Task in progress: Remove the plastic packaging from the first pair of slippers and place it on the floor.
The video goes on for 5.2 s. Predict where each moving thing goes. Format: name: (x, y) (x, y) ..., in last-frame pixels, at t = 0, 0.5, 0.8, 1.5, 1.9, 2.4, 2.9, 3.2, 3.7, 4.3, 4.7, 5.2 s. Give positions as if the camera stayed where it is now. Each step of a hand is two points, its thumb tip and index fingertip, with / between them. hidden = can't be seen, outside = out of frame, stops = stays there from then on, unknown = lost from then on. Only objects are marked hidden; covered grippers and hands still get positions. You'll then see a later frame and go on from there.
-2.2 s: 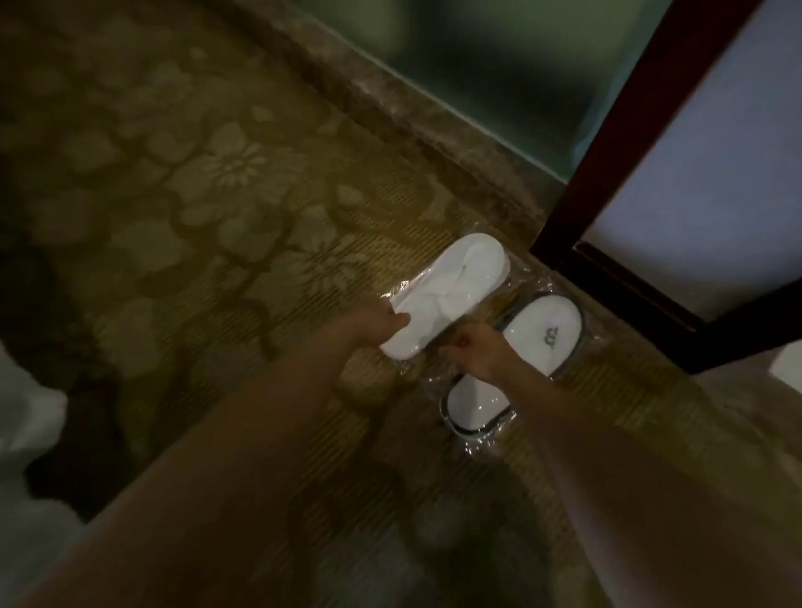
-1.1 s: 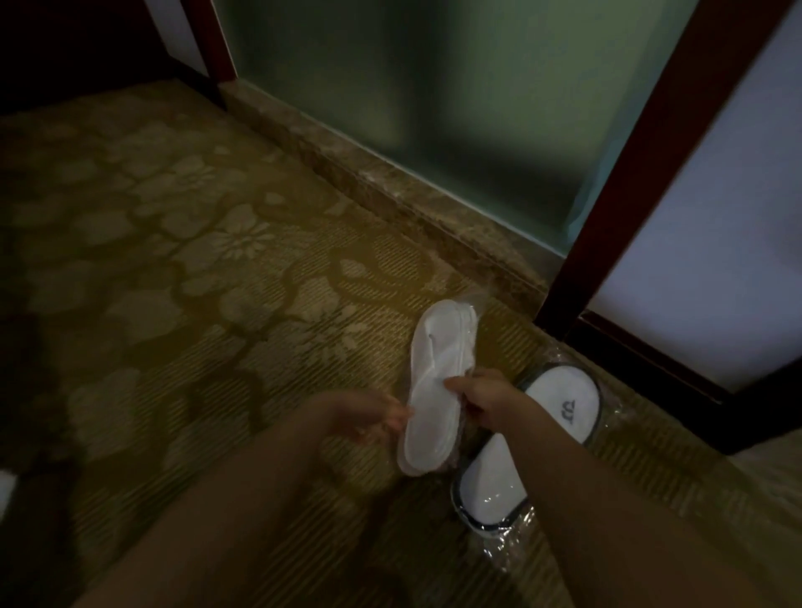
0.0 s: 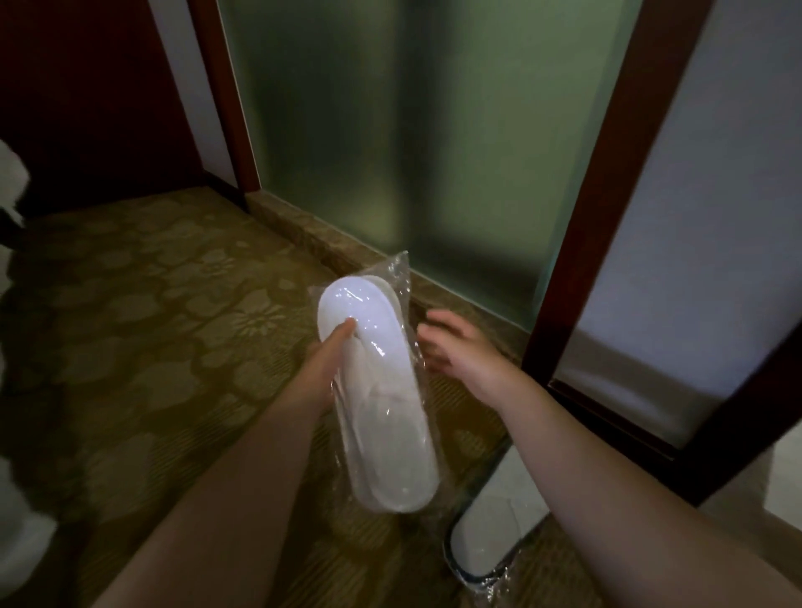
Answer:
white slipper: (380, 391) (339, 433) (342, 435) (353, 441) (355, 445) (356, 446) (363, 443) (359, 446) (359, 446) (343, 443) (346, 437) (402, 361)
clear plastic slipper bag: (380, 386) (344, 429) (346, 432) (358, 438) (358, 442) (371, 432) (372, 433) (365, 438) (362, 442) (350, 440) (348, 437) (404, 364)
left hand: (360, 314)/(346, 331) (359, 335)/(349, 356) (368, 338)/(356, 367) (394, 366)/(380, 380) (398, 373)/(384, 383) (393, 369)/(381, 397) (398, 372)/(377, 400) (393, 378)/(375, 402) (402, 376)/(379, 397) (379, 368)/(361, 400) (379, 360)/(373, 390) (365, 348)/(330, 344)
right hand: (405, 324)/(412, 313) (429, 356)/(419, 315) (416, 349)/(408, 341) (456, 340)/(450, 348) (420, 367)/(426, 345) (469, 345)/(466, 354) (474, 353)/(467, 353) (434, 352)/(425, 352) (436, 360)/(426, 372) (438, 373)/(428, 367) (414, 396)/(414, 397) (480, 361)/(479, 361)

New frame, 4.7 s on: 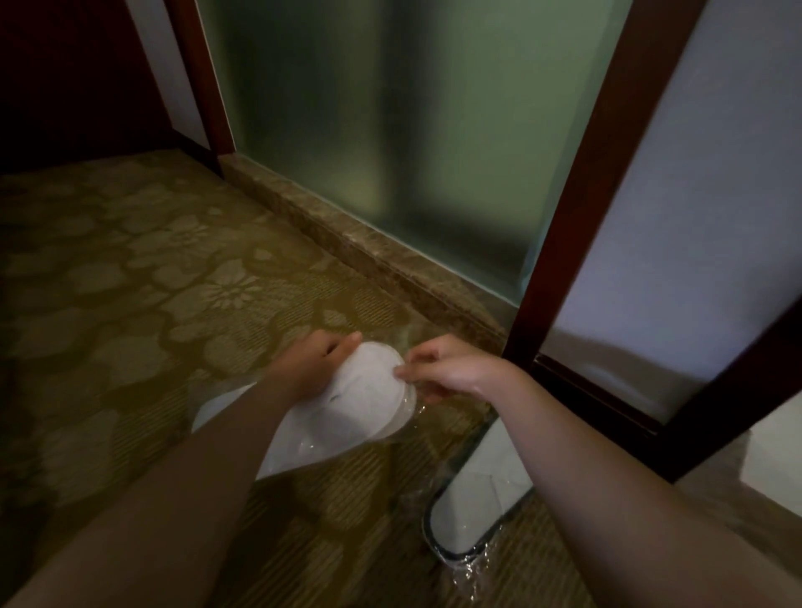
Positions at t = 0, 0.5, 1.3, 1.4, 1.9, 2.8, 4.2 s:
white slipper: (318, 416) (381, 335) (371, 325) (371, 324) (389, 313) (455, 339) (496, 371)
clear plastic slipper bag: (321, 416) (384, 337) (370, 325) (370, 326) (382, 313) (386, 333) (374, 360)
left hand: (356, 334)/(349, 366) (341, 320)/(304, 316) (313, 304)/(302, 303) (311, 305)/(301, 304) (306, 297)/(296, 313) (290, 324)/(295, 323) (276, 374)/(279, 382)
right hand: (393, 373)/(393, 373) (465, 335)/(464, 335) (459, 334)/(457, 340) (454, 335)/(452, 341) (492, 306)/(478, 318) (533, 339)/(544, 356) (579, 368)/(580, 391)

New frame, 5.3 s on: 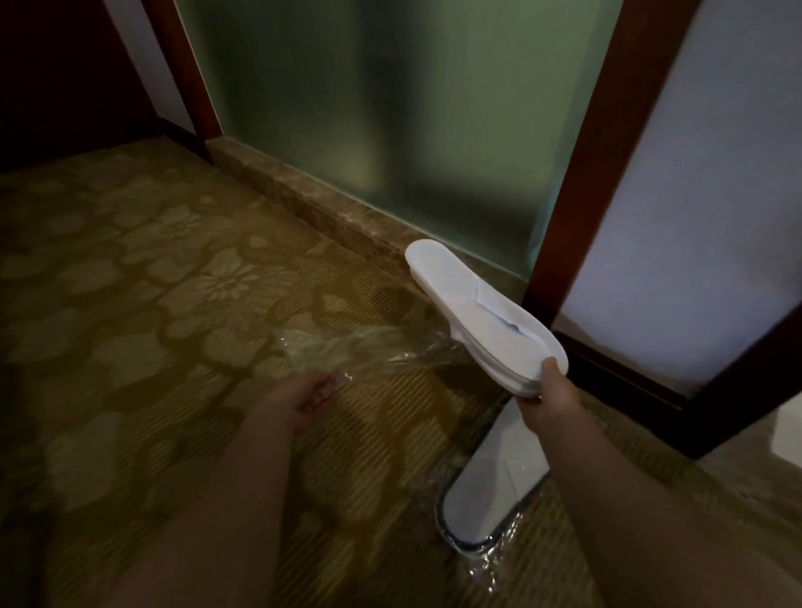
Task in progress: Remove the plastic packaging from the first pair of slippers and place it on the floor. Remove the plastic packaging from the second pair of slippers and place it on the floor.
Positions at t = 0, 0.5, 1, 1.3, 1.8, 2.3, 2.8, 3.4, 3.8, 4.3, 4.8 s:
white slipper: (486, 313) (502, 335) (476, 360) (451, 365) (369, 410) (302, 448) (231, 520) outside (198, 607) (200, 603) (245, 562)
white slipper with flower logo: (479, 345) (495, 368) (479, 392) (464, 401) (417, 426) (287, 397) (185, 498) (173, 513) (170, 515) (158, 516) (185, 493)
clear plastic slipper bag: (370, 351) (382, 389) (384, 398) (384, 398) (384, 398) (384, 398) (384, 398) (384, 398) (384, 398) (384, 398) (404, 381)
left hand: (331, 378)/(334, 380) (394, 429)/(390, 430) (332, 389)/(328, 397) (372, 345)/(350, 353) (400, 340)/(385, 360) (295, 370)/(303, 377) (178, 442)/(186, 449) (172, 465)/(176, 463) (184, 484)/(174, 459) (212, 478)/(195, 445) (325, 434)/(324, 434)
right hand: (542, 358)/(545, 368) (556, 376)/(557, 384) (543, 352)/(546, 364) (538, 324)/(536, 337) (457, 299)/(475, 306) (369, 324)/(391, 332) (321, 420)/(322, 400) (298, 525)/(291, 516) (291, 527)/(290, 512) (303, 499)/(313, 474) (387, 430)/(398, 441)

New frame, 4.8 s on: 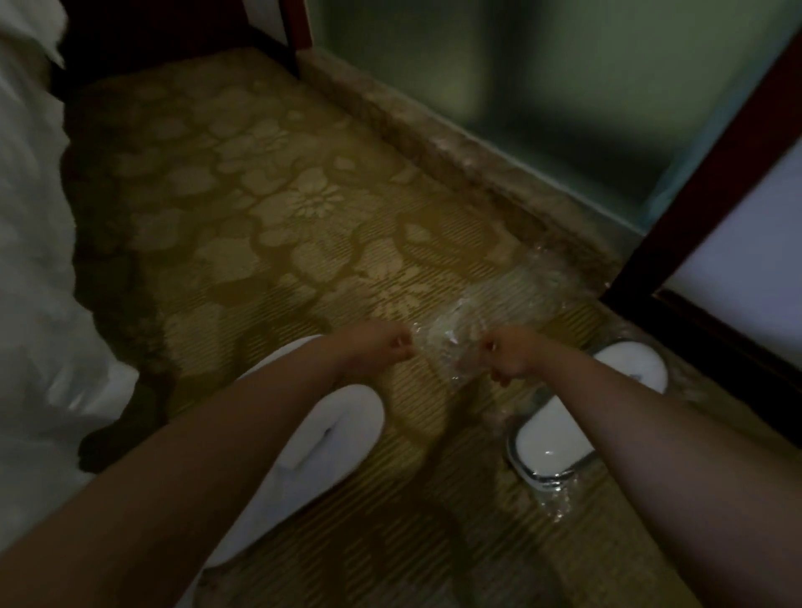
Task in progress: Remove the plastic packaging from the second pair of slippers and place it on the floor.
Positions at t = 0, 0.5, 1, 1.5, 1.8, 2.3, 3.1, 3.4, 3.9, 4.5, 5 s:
dark-trimmed white slipper: (583, 411) (583, 411) (584, 414) (587, 426) (592, 398) (522, 338) (423, 310) (414, 312) (408, 322) (420, 326) (415, 332)
clear plastic slipper bag: (495, 313) (521, 320) (480, 334) stops
clear plastic slipper bag: (580, 416) (580, 416) (584, 417) (586, 428) (592, 399) (523, 338) (430, 303) (426, 306) (436, 307) (439, 320) (429, 329)
left hand: (415, 349)/(410, 350) (581, 308)/(554, 304) (592, 394)/(560, 355) (620, 371)/(576, 376) (647, 330)/(587, 337) (541, 264)/(520, 282) (428, 189)/(416, 232) (427, 195)/(410, 234) (433, 211)/(425, 248) (459, 241)/(438, 282) (462, 259)/(452, 272)
right hand: (474, 357)/(482, 369) (589, 339)/(581, 344) (638, 374)/(664, 370) (634, 375)/(660, 375) (656, 350)/(666, 349) (584, 267)/(605, 245) (556, 231)/(568, 192) (555, 220)/(552, 211) (621, 199)/(601, 207) (587, 225)/(559, 228) (559, 247)/(549, 261)

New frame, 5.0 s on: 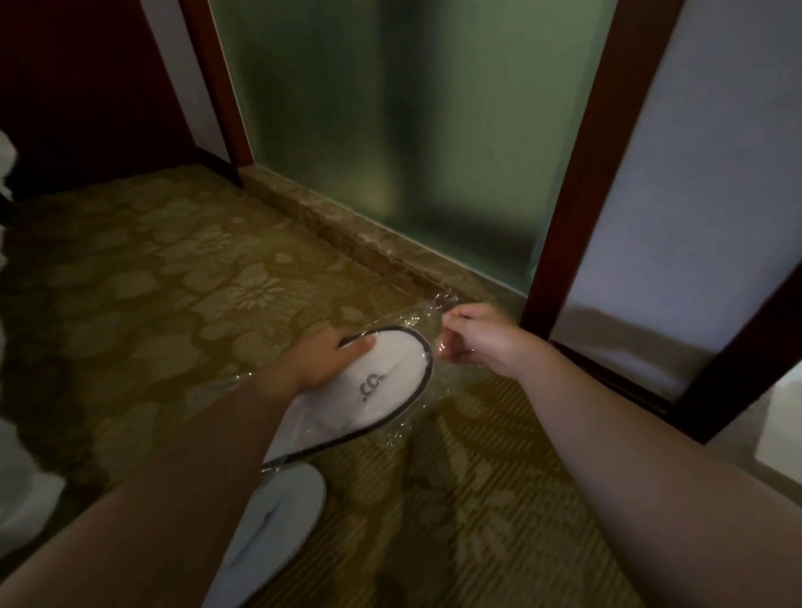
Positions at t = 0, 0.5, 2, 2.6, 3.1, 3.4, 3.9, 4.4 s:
dark-trimmed white slipper: (336, 401) (338, 403) (374, 375) (421, 330) (438, 311) (457, 318) (483, 337) (468, 359)
clear plastic slipper bag: (343, 396) (350, 400) (379, 373) (424, 330) (431, 313) (439, 320) (457, 337) (447, 362)
left hand: (372, 335)/(369, 346) (377, 340)/(370, 356) (382, 338)/(362, 349) (368, 335)/(333, 301) (347, 294)/(316, 309) (328, 318)/(333, 321) (331, 313)/(342, 331) (381, 351)/(379, 364)
right hand: (442, 319)/(435, 330) (469, 309)/(454, 316) (459, 334)/(453, 341) (517, 313)/(509, 322) (533, 319)/(521, 331) (561, 317)/(549, 329) (602, 322)/(579, 333) (573, 318)/(561, 333)

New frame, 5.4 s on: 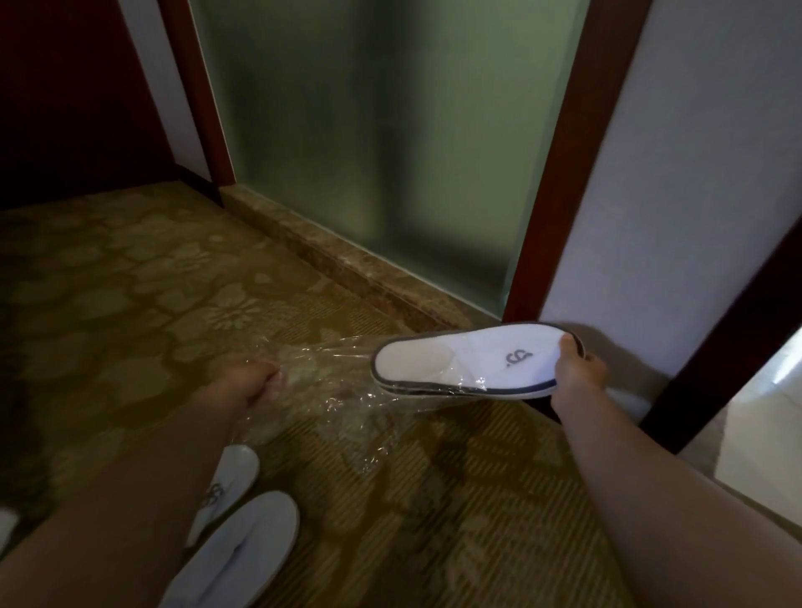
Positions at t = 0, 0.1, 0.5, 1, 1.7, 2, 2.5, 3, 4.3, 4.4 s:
dark-trimmed white slipper: (477, 361) (483, 361) (518, 352) (536, 317) (519, 346) (511, 358) (493, 372) (445, 442) (392, 421) (388, 444)
dark-trimmed white slipper: hidden hidden (500, 377) (516, 341) (503, 368) (496, 380) (483, 396) hidden (348, 435) (330, 464)
clear plastic slipper bag: (370, 374) (367, 372) (334, 368) (379, 371) (448, 424) (454, 452) (464, 493) stops
left hand: (273, 374)/(281, 379) (266, 369)/(276, 379) (249, 365)/(250, 368) (298, 364)/(308, 369) (414, 434)/(417, 472) (420, 483)/(422, 504) (422, 475)/(401, 520) (424, 385)/(409, 384) (319, 367)/(320, 381) (305, 392)/(307, 408)
right hand: (566, 336)/(575, 351) (574, 338)/(583, 353) (604, 341)/(616, 357) (630, 358)/(623, 380) (605, 382)/(598, 402) (594, 385)/(586, 397) (581, 382)/(576, 393) (496, 359)/(497, 371) (406, 363)/(417, 378) (405, 386)/(414, 400)

